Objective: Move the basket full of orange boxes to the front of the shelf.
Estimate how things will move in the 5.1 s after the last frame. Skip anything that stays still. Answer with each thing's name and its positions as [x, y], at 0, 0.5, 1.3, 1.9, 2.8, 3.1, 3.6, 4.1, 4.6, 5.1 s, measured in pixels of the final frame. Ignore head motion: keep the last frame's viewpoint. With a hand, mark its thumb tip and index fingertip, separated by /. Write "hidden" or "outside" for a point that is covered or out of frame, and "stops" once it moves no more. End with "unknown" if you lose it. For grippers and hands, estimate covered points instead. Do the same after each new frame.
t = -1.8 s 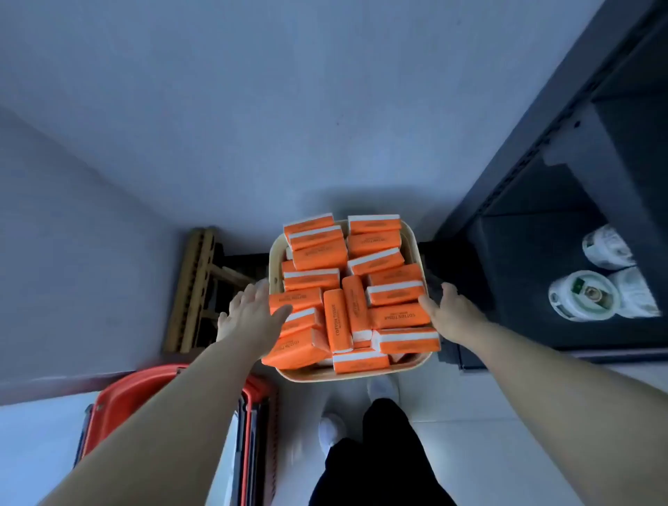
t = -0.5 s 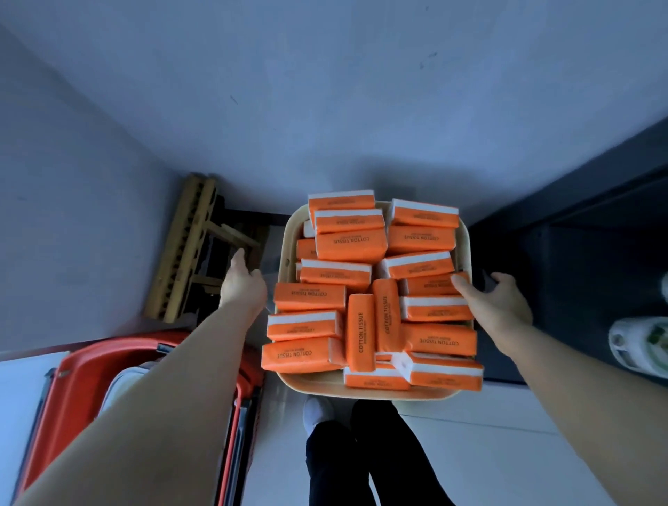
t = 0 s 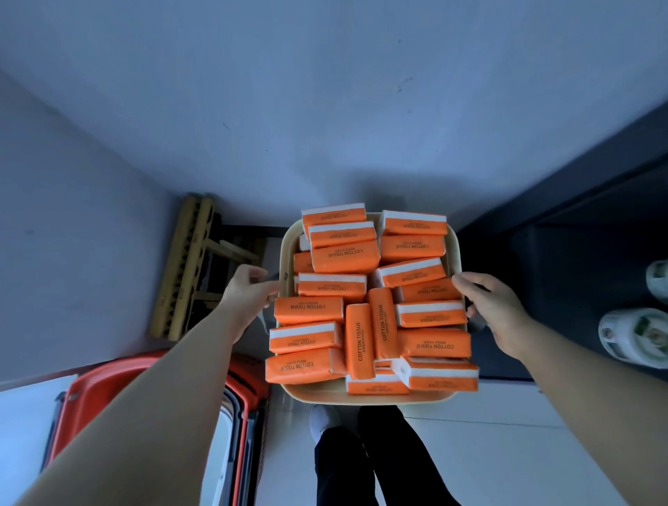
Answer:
beige plastic basket: [371, 308] [377, 331] outside outside outside hidden hidden hidden hidden hidden
orange tissue pack: [345, 257] [351, 269] outside outside hidden hidden hidden hidden hidden hidden
orange tissue pack: [342, 234] [345, 244] outside outside hidden hidden hidden hidden hidden hidden
orange tissue pack: [334, 215] [335, 223] outside outside hidden hidden hidden hidden hidden hidden
orange tissue pack: [410, 272] [425, 285] outside outside hidden hidden hidden hidden hidden hidden
orange tissue pack: [332, 287] [338, 303] outside outside hidden hidden hidden hidden hidden hidden
orange tissue pack: [309, 310] [313, 330] outside outside outside hidden hidden hidden hidden hidden
left hand: [283, 289]/[273, 279] [312, 300]/[280, 264] outside/[371, 490] outside unknown
right hand: [452, 278]/[455, 274] [443, 309]/[460, 272] outside outside unknown

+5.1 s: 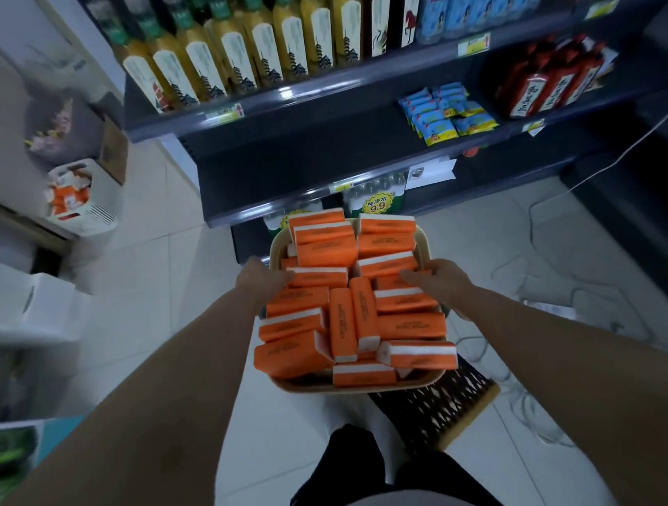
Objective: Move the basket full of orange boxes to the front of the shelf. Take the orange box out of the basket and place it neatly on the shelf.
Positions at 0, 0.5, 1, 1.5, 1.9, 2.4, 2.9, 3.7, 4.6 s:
beige plastic basket: [355, 307] [341, 271] [335, 244] [366, 241] [376, 248] stops
orange tissue pack: [327, 252] [310, 226] [307, 211] [337, 221] [352, 229] stops
orange tissue pack: [324, 233] [304, 208] [301, 192] [332, 206] [347, 216] [346, 222] stops
orange tissue pack: [316, 218] [297, 198] [295, 185] [323, 201] [340, 211] [340, 217] stops
orange tissue pack: [386, 264] [363, 229] [354, 212] [374, 216] [384, 224] [379, 231] stops
orange tissue pack: [317, 276] [303, 244] [302, 226] [338, 234] [352, 240] stops
orange tissue pack: [297, 300] [288, 265] [292, 244] [335, 249] [348, 252] stops
left hand: [295, 273]/[262, 263] [285, 238]/[257, 236] [286, 222]/[275, 224] [331, 229]/[321, 237] [346, 236]/[341, 238] [344, 243]/[337, 245] [349, 240]/[343, 239] [343, 229]/[340, 227] [345, 228]/[341, 221]
right hand: [399, 270]/[410, 277] [371, 219]/[386, 224] [358, 198]/[369, 207] [381, 198]/[388, 209] [389, 213]/[396, 217] [386, 221]/[396, 221] [399, 232]/[402, 223] [381, 223]/[379, 216] [381, 219]/[377, 211]

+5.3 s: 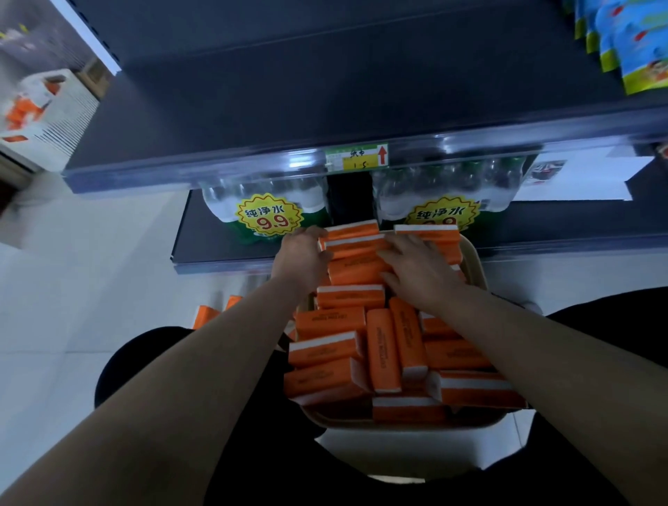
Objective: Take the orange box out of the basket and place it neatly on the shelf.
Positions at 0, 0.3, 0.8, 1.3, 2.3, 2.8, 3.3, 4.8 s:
orange tissue pack: [358, 270] [361, 272] [396, 224] [430, 238] [509, 149] [535, 65] [544, 52] [534, 32]
orange tissue pack: [355, 247] [355, 247] [355, 247] [364, 258] [387, 143] [413, 60] [433, 48] [441, 27]
left hand: [329, 248]/[326, 233] [332, 244]/[328, 229] [330, 243]/[333, 229] [331, 254]/[331, 240] [362, 132]/[344, 118] [374, 62]/[370, 42] [400, 43]/[401, 27] [427, 37]/outside
right hand: [380, 271]/[375, 244] [385, 283]/[379, 260] [419, 238]/[425, 220] [455, 228]/[460, 214] [548, 149]/[567, 116] [574, 70]/[589, 30] [583, 37]/[598, 8] [570, 21]/outside

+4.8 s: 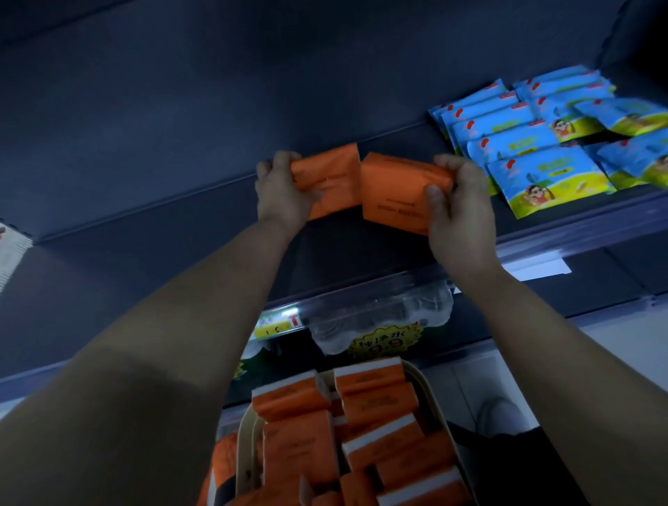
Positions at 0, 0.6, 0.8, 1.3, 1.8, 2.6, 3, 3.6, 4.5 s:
orange tissue pack: [405, 194] [400, 188] [391, 185] [348, 164] [339, 146] [339, 142] [338, 134] stops
orange tissue pack: [328, 182] [334, 139] [335, 133] [327, 111] stops
left hand: [317, 191]/[300, 160] [303, 140]/[310, 121] [306, 133]/[301, 117] [331, 167]/[321, 143] [316, 149]/[296, 127] [320, 149]/[302, 136] [294, 161]/[272, 137] [277, 296]/[259, 253] [293, 439]/[286, 404]
right hand: [433, 185]/[440, 157] [428, 183]/[427, 152] [419, 177]/[416, 146] [377, 157]/[387, 115] [351, 159]/[371, 110] [354, 157]/[351, 132] [369, 180]/[382, 145] [350, 308]/[349, 259] [379, 458]/[366, 428]

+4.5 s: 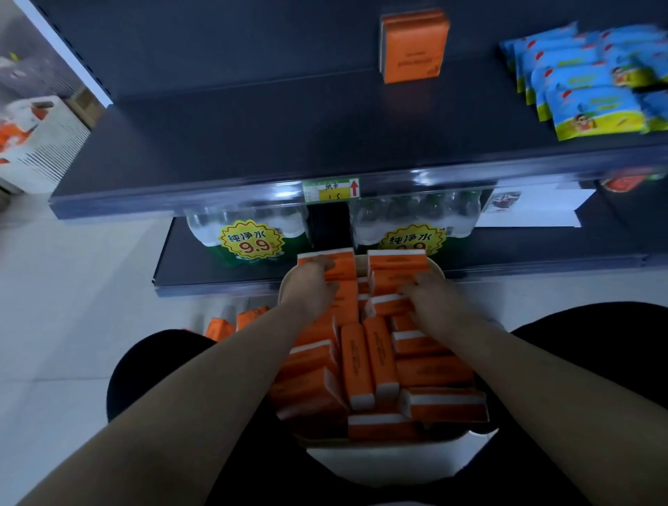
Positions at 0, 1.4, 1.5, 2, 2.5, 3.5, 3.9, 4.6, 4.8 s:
orange tissue pack: [328, 264] [351, 266] [351, 261] [385, 198] [419, 91] [422, 40] stops
orange tissue pack: [389, 305] [406, 275] [406, 274] [463, 194] [501, 107] [443, 102] [428, 77] [422, 75] [421, 76]
left hand: [336, 283]/[331, 261] [331, 267]/[323, 256] [331, 261]/[324, 251] [359, 190]/[348, 170] [390, 87]/[386, 77] [383, 60]/[371, 51] [368, 71]/[363, 56] [367, 75]/[366, 56] [360, 77]/[366, 62]
right hand: [403, 304]/[393, 287] [412, 265]/[412, 239] [413, 266]/[418, 239] [487, 184]/[489, 159] [535, 98]/[532, 70] [469, 93]/[472, 58] [457, 66]/[457, 29] [453, 73]/[459, 34] [461, 83]/[455, 63]

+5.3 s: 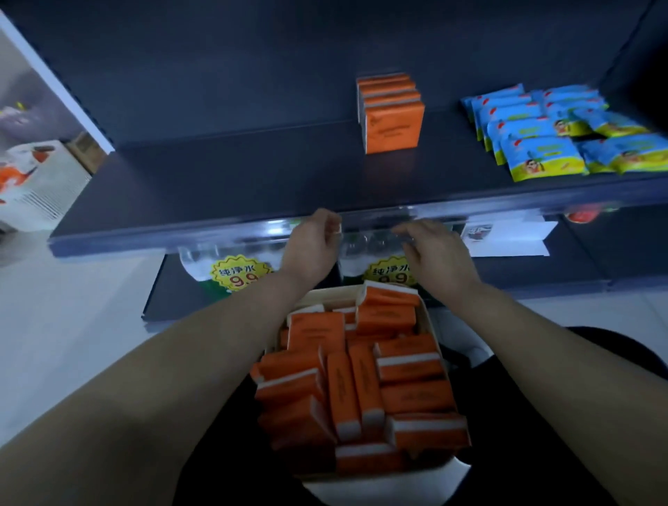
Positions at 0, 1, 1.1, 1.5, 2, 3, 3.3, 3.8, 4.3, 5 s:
orange tissue pack: [316, 332] [316, 332] [315, 333] [319, 335] [334, 305] [459, 195] [470, 176] [442, 170] [414, 159] [404, 150]
orange tissue pack: [290, 363] [290, 363] [290, 363] [290, 363] [298, 357] [374, 186] [399, 150] [404, 131] [401, 117] [401, 117]
left hand: [330, 233]/[336, 222] [279, 320]/[277, 310] [275, 322]/[274, 309] [268, 328]/[270, 316] [269, 350]/[276, 340] [346, 192]/[339, 181] [373, 150]/[371, 136] [376, 133]/[366, 117] [345, 146]/[349, 128] [350, 146]/[354, 126]
right hand: [410, 244]/[397, 232] [331, 322]/[324, 302] [329, 321]/[325, 299] [333, 336]/[333, 320] [347, 302]/[347, 280] [479, 199]/[488, 173] [491, 177]/[503, 148] [463, 167]/[478, 139] [434, 152]/[441, 125] [419, 144]/[450, 105]

